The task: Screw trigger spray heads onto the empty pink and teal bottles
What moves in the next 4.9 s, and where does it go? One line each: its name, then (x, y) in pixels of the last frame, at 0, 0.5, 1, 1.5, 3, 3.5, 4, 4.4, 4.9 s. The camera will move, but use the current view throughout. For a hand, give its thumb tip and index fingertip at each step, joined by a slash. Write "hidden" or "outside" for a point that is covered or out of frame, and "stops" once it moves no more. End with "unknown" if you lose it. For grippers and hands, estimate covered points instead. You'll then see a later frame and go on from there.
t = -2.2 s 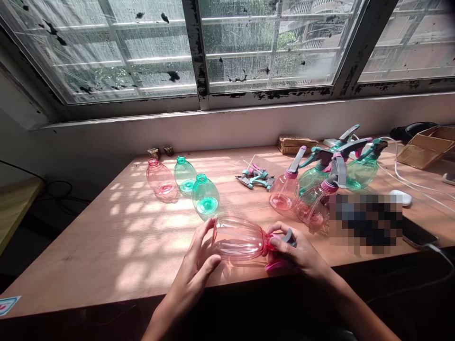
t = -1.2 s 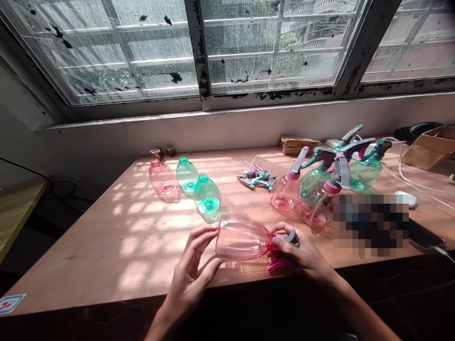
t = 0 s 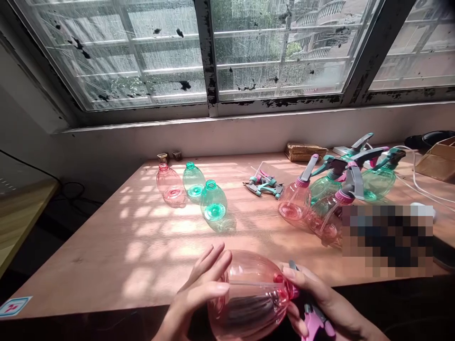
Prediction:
pink spray bottle with grey and pink trigger head: (252, 296) (254, 297) (251, 302) (239, 288) (322, 236) (317, 199) (315, 191) stops
teal plastic bottle: (214, 204) (214, 204) (214, 204) (214, 204) (214, 204) (214, 204) (214, 204) (219, 217) (215, 238)
teal and grey trigger spray head: (272, 189) (272, 189) (272, 189) (272, 189) (272, 189) (272, 189) (272, 189) (268, 189) (296, 232)
pink spray bottle with grey and pink trigger head: (330, 219) (330, 219) (330, 219) (330, 219) (330, 219) (365, 178) (357, 181) stops
left hand: (228, 336)/(220, 281) outside/(225, 244) (231, 304)/(228, 260) (198, 285)/(210, 250) (317, 274)/(284, 200) (316, 228)/(296, 184) (233, 210)/(215, 180) (220, 229)/(211, 206) (222, 253)/(200, 227)
right hand: (282, 267)/(285, 286) (293, 304)/(294, 294) (294, 323)/(289, 300) (297, 326)/(286, 272) unknown

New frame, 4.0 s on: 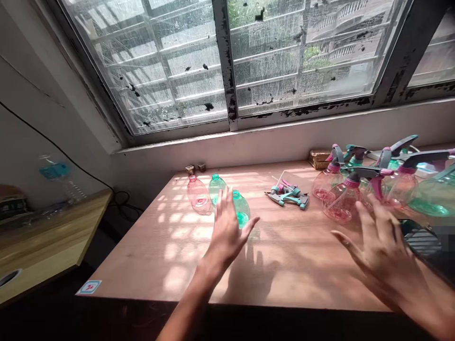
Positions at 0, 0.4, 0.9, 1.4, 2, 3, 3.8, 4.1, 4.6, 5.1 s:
teal plastic bottle: (240, 209) (245, 222) (242, 242) (249, 240) (248, 252) (282, 264) stops
teal and grey trigger spray head: (296, 200) (293, 197) (325, 241) (346, 248) (344, 244) (342, 248) (344, 259) stops
left hand: (258, 216)/(240, 188) (246, 234)/(237, 212) (249, 257)/(228, 231) (238, 250)/(231, 230) (230, 248)/(227, 230) (275, 297)/(256, 236) (277, 304)/(252, 232) (273, 292)/(249, 230) stops

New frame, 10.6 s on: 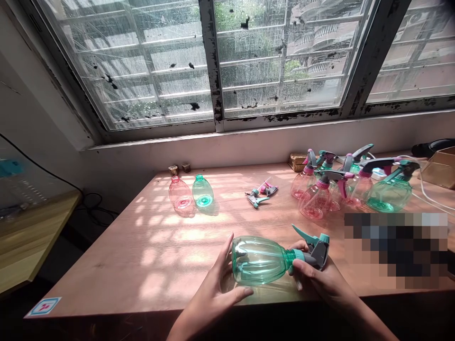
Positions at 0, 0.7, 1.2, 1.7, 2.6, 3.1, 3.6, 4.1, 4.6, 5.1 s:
left hand: (248, 290)/(231, 236) (246, 291)/(235, 238) (246, 287)/(234, 238) (246, 288)/(235, 238) (248, 294)/(235, 238) (249, 294)/(235, 237) (250, 295)/(235, 237) (247, 290)/(234, 238) (250, 299)/(234, 237) (251, 299)/(234, 237)

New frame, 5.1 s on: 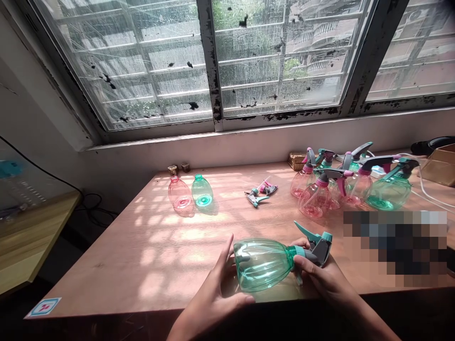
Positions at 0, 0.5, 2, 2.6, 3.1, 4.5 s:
left hand: (250, 298)/(233, 236) (249, 296)/(232, 237) (251, 301)/(234, 238) (249, 299)/(234, 238) (248, 297)/(232, 238) (245, 290)/(232, 236)

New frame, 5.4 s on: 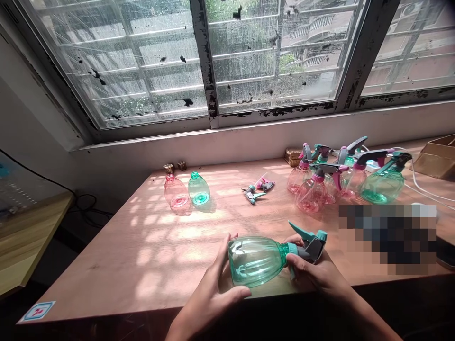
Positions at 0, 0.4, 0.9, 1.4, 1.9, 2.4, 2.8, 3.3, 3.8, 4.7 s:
left hand: (247, 290)/(230, 234) (245, 289)/(229, 235) (241, 279)/(230, 234) stops

